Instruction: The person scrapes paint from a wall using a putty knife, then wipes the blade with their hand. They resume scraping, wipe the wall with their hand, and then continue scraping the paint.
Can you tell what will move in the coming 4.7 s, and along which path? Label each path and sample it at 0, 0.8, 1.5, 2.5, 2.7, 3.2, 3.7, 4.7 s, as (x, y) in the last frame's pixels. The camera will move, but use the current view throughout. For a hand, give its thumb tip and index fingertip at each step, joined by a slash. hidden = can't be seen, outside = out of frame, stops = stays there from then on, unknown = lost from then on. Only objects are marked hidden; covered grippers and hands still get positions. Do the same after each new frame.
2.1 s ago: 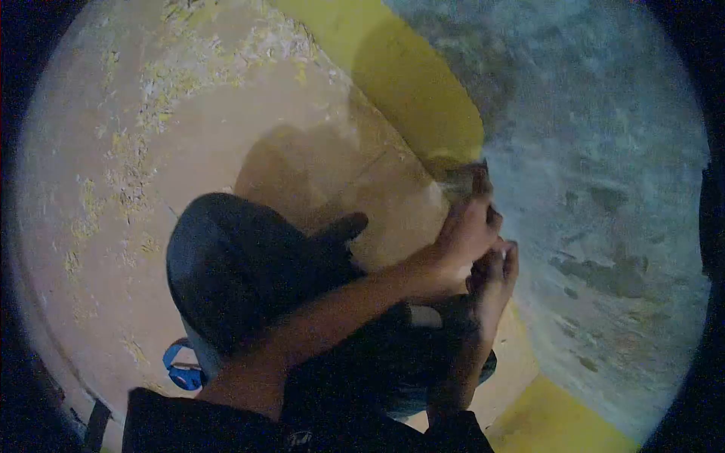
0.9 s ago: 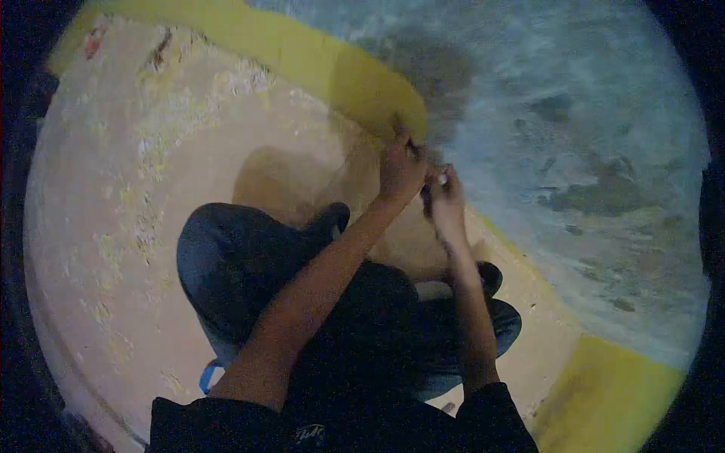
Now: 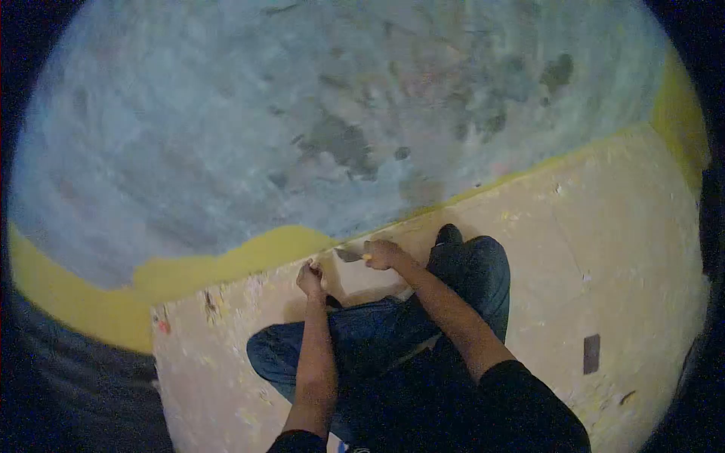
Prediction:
putty knife with yellow handle: (353, 256) (323, 254) (280, 249) (305, 228) (293, 231) (283, 227) (341, 243) (318, 241)
left hand: (305, 259)/(313, 262) (324, 253)/(323, 245) (282, 243)/(275, 223) (307, 243)/(304, 215) (298, 248)/(294, 218) (289, 244)/(276, 216) (351, 238)/(338, 236) (323, 241)/(307, 239)
right hand: (369, 262)/(370, 248) (339, 266)/(337, 258) (273, 278)/(286, 262) (290, 258)/(308, 240) (283, 259)/(300, 243) (289, 253)/(289, 242) (346, 250)/(351, 243) (336, 251)/(332, 241)

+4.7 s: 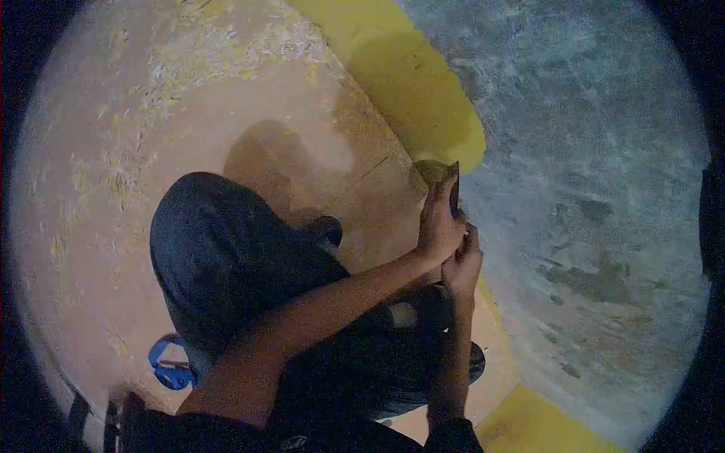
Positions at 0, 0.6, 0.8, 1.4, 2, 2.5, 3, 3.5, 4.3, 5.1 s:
left hand: (461, 210)/(454, 174) (457, 243)/(457, 202) (453, 235)/(450, 196) (447, 229)/(447, 190) (446, 223)/(447, 195) (445, 225)/(447, 195) (447, 220)/(446, 194) (445, 222)/(446, 191) (445, 216)/(446, 185) (445, 217)/(451, 191)
right hand: (451, 239)/(461, 223) (443, 249)/(451, 235) (441, 246)/(446, 235) (441, 249)/(446, 243) (438, 245)/(441, 246) (438, 249)/(443, 248) (435, 249)/(442, 246) (433, 246)/(440, 245) (434, 243)/(439, 242) (434, 240)/(441, 235)

